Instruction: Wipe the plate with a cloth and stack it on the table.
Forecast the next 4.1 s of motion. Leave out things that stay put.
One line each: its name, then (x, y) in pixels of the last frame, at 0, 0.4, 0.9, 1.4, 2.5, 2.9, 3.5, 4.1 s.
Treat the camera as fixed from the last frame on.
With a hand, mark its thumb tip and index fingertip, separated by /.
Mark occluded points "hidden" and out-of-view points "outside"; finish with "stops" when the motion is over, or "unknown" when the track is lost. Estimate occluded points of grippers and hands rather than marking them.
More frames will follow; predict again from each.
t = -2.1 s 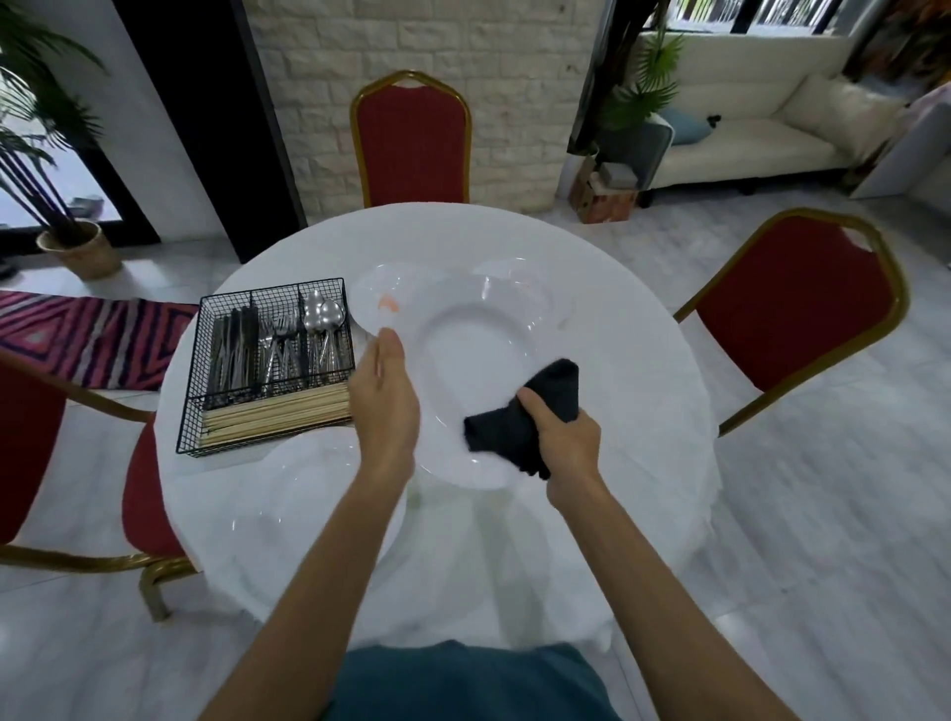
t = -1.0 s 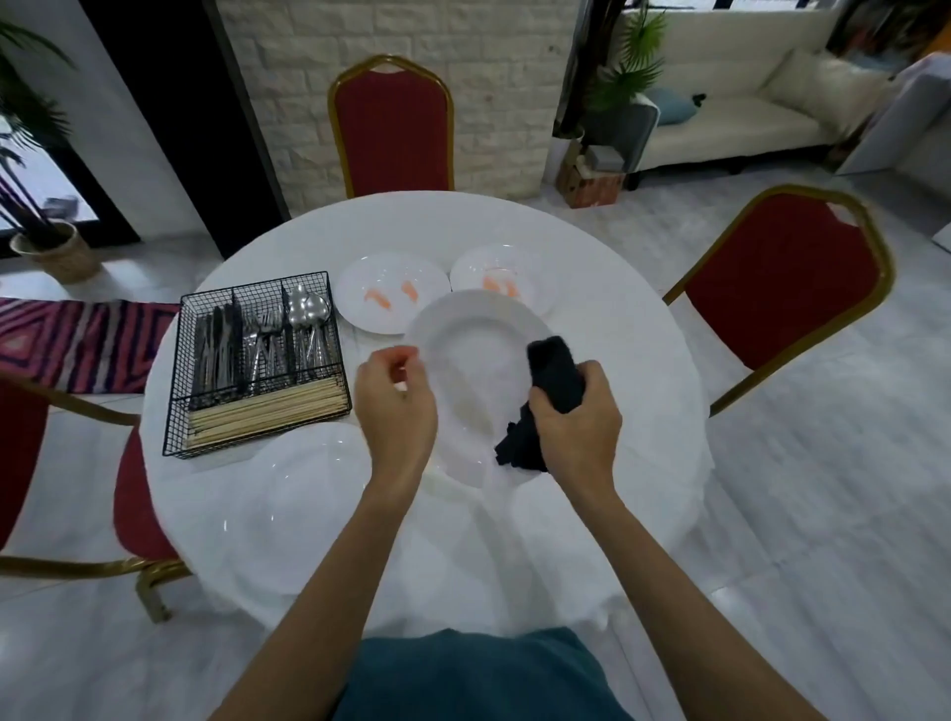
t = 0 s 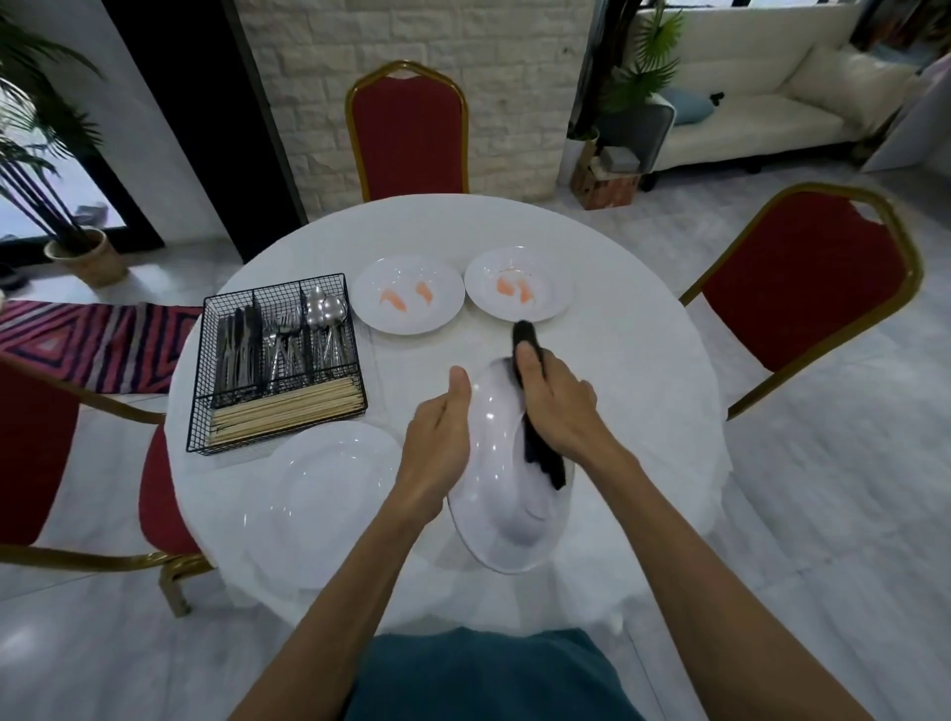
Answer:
dark cloth: (535, 409) (456, 396) (457, 446) (526, 473) (566, 435) (496, 432) (519, 459) (521, 445)
white plate: (508, 468) (474, 418) (480, 459) (457, 445) (496, 416) (474, 420) (487, 422) (485, 452)
left hand: (457, 358)/(481, 415) (395, 365)/(429, 376) (387, 380)/(428, 389) (373, 396)/(397, 407) (408, 380)/(426, 398) (464, 332)/(496, 387) (421, 372)/(455, 377) (409, 397)/(426, 389)
right hand: (525, 344)/(511, 366) (447, 423)/(443, 378) (427, 424)/(428, 374) (517, 411)/(512, 408) (586, 368)/(573, 398) (488, 401)/(473, 409) (498, 436)/(530, 398) (519, 404)/(544, 418)

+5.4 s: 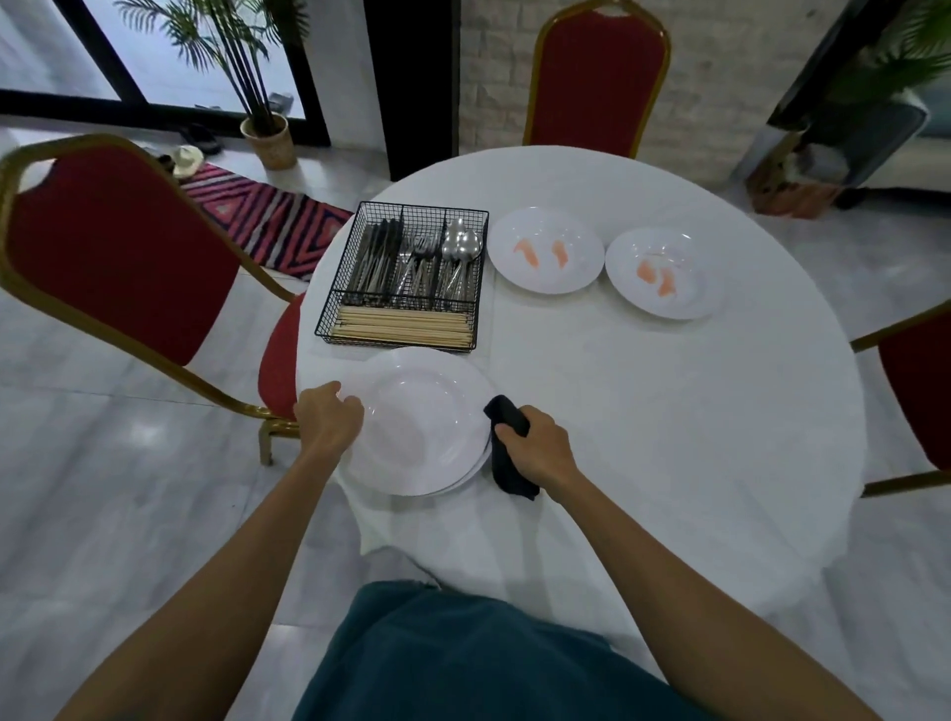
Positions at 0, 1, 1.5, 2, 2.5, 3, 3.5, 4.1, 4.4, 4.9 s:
dark cloth: (510, 449) (657, 420) (641, 440) (630, 407) (558, 441) (524, 438) (577, 403) (616, 368) (531, 428) (636, 380)
white plate: (545, 250) (545, 250) (549, 270) (579, 379) (573, 413) (523, 388) (535, 368) (589, 407) (576, 375) (614, 459)
left hand: (348, 398)/(334, 386) (554, 292)/(554, 303) (542, 318)/(543, 320) (552, 414)/(546, 377) (495, 367)/(508, 384) (438, 309)/(470, 333) (450, 276)/(486, 310) (509, 286)/(535, 327) (508, 257)/(521, 299) (575, 315)/(596, 337)
right hand: (502, 425)/(508, 431) (673, 389)/(662, 399) (654, 412)/(646, 422) (638, 362)/(638, 381) (561, 459)/(569, 436) (522, 464)/(515, 444) (576, 413)/(577, 415) (583, 371)/(614, 345) (523, 440)/(516, 394) (575, 384)/(570, 325)

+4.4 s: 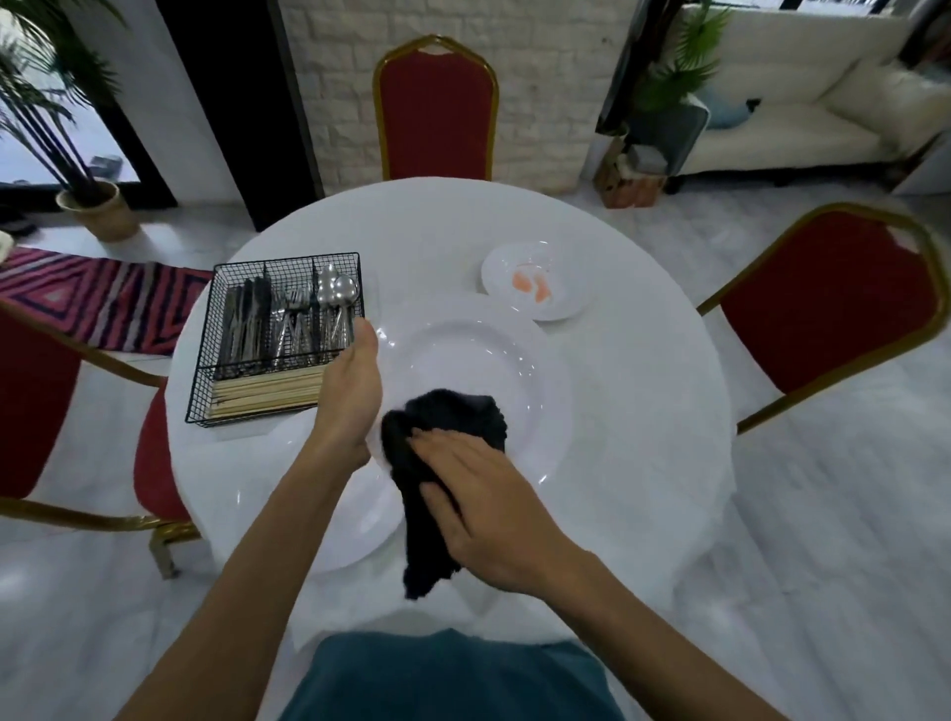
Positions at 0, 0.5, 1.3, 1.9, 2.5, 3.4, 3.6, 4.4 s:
dark cloth: (434, 468) (522, 394) (531, 441) (553, 405) (546, 379) (527, 416) (526, 432) (526, 434)
white plate: (468, 401) (522, 474) (490, 490) (507, 375) (498, 367) (493, 352) (493, 376) (478, 427)
left hand: (368, 305)/(398, 340) (449, 348)/(477, 362) (480, 348)/(495, 384) (406, 317)/(433, 331) (396, 258)/(436, 282) (382, 277)/(397, 302) (397, 356)/(413, 365) (445, 354)/(451, 398)
right hand: (427, 483)/(412, 437) (468, 412)/(451, 355) (512, 417)/(550, 404) (563, 383)/(574, 383) (556, 346)/(568, 356) (542, 402)/(547, 396) (550, 423)/(553, 413) (516, 424)/(507, 412)

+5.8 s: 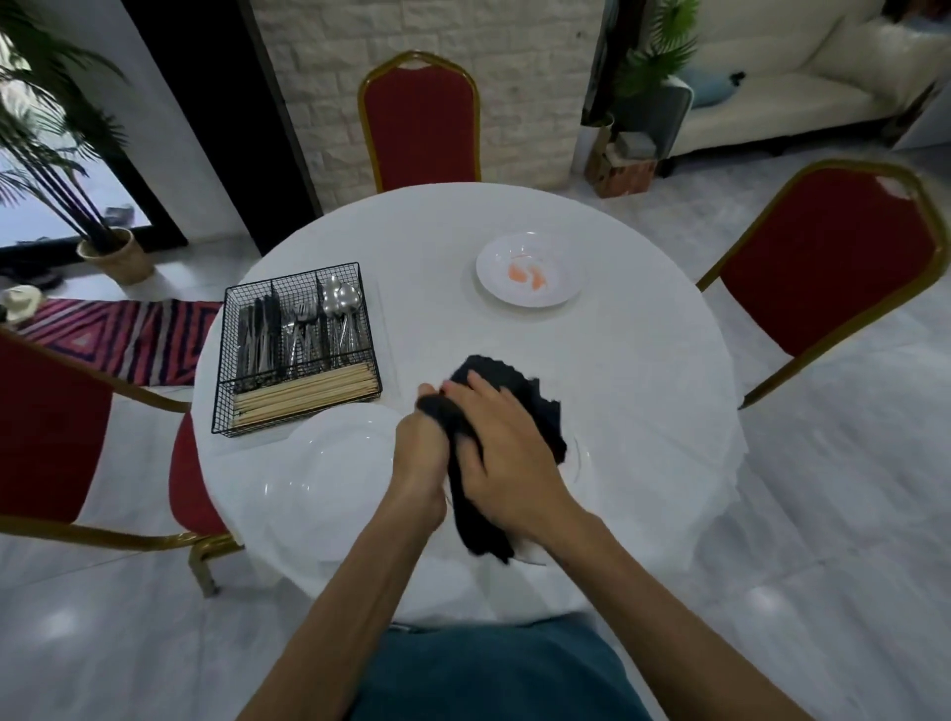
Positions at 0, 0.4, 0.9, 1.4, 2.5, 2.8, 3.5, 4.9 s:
dark cloth: (490, 439) (526, 424) (493, 418) (537, 406) (472, 474) (431, 483) (431, 472) (590, 369)
white plate: (513, 476) (454, 414) (520, 484) (478, 429) (401, 451) (364, 478) (353, 482) (339, 478)
left hand: (434, 387)/(469, 403) (374, 364)/(389, 370) (461, 369)/(499, 394) (392, 377)/(401, 388) (289, 407)/(325, 411) (263, 465)/(276, 467) (260, 474)/(257, 474) (513, 311)/(506, 309)
right hand: (461, 428)/(440, 393) (542, 386)/(527, 379) (488, 371)/(479, 368) (552, 362)/(540, 378) (478, 429)/(484, 442) (432, 444)/(441, 452) (431, 437)/(437, 444) (601, 344)/(595, 347)

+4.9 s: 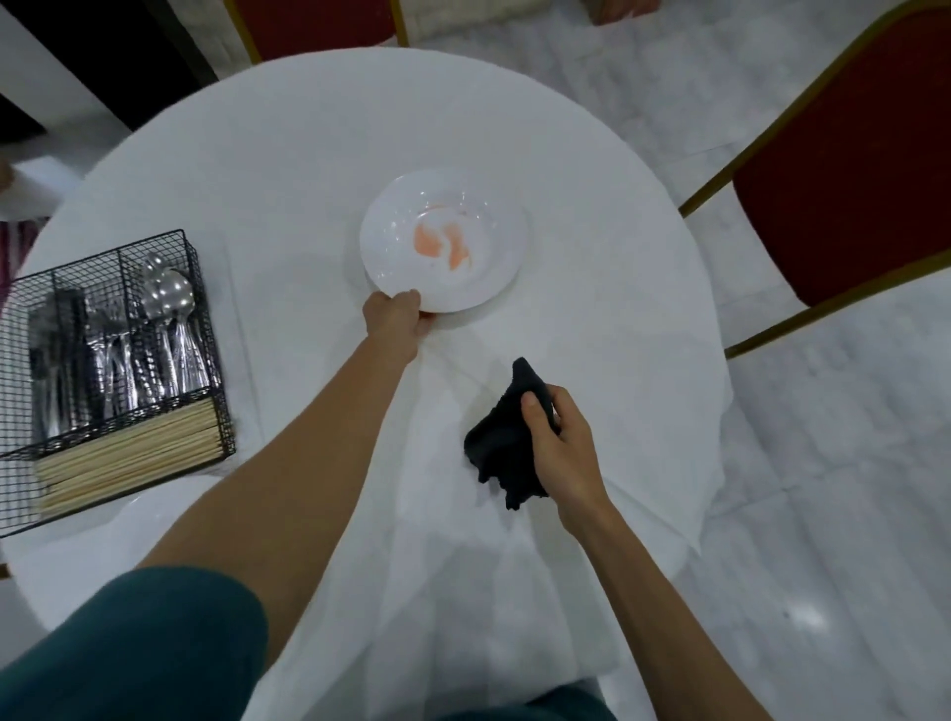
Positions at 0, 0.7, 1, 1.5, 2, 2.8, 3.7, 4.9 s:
dark cloth: (510, 436) (369, 574) (333, 571) outside outside (258, 651) outside (277, 639)
white plate: (443, 239) (349, 529) (330, 645) (249, 630) (227, 652) outside (174, 676) outside
left hand: (421, 303)/(413, 294) (253, 529)/(286, 502) (191, 560)/(244, 553) (56, 571)/(155, 519) (23, 574)/(133, 556) (88, 608)/(134, 682) outside/(48, 586) (108, 633)/(198, 620)
right hand: (529, 393)/(520, 398) (381, 497)/(395, 498) (289, 609)/(325, 524) outside outside/(259, 710) (253, 635)/(275, 581) outside/(207, 699) (218, 655)/(297, 588)

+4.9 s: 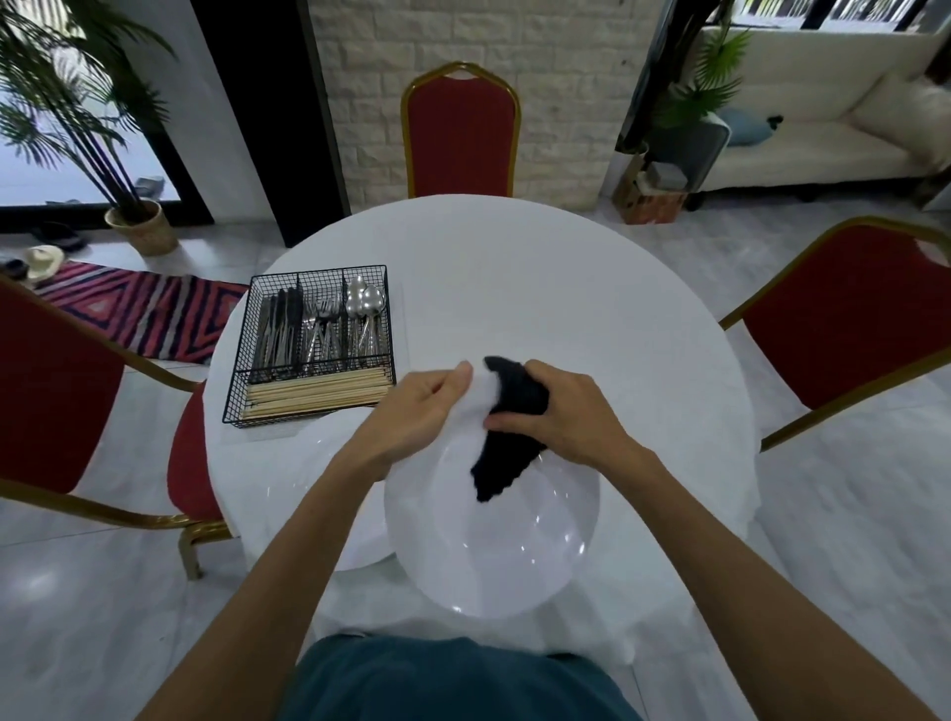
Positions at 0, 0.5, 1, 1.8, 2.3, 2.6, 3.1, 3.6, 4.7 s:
dark cloth: (511, 424) (564, 434) (565, 422) (569, 423) (561, 426) (514, 394) (533, 458) (546, 399) (470, 493)
white plate: (492, 498) (489, 447) (504, 395) (516, 484) (499, 394) (474, 431) (484, 433) (495, 455) (446, 473)
left hand: (472, 356)/(461, 410) (415, 351)/(432, 364) (414, 306)/(439, 325) (486, 349)/(505, 380) (400, 364)/(416, 365) (472, 330)/(490, 374) (421, 361)/(437, 376) (424, 375)/(443, 384) (375, 436)/(389, 437)
right hand: (483, 418)/(522, 402) (541, 420)/(557, 401) (557, 398)/(574, 393) (541, 417)/(570, 403) (557, 401)/(571, 396) (513, 428)/(519, 409) (537, 422)/(544, 424) (555, 378)/(538, 414) (444, 531)/(426, 482)

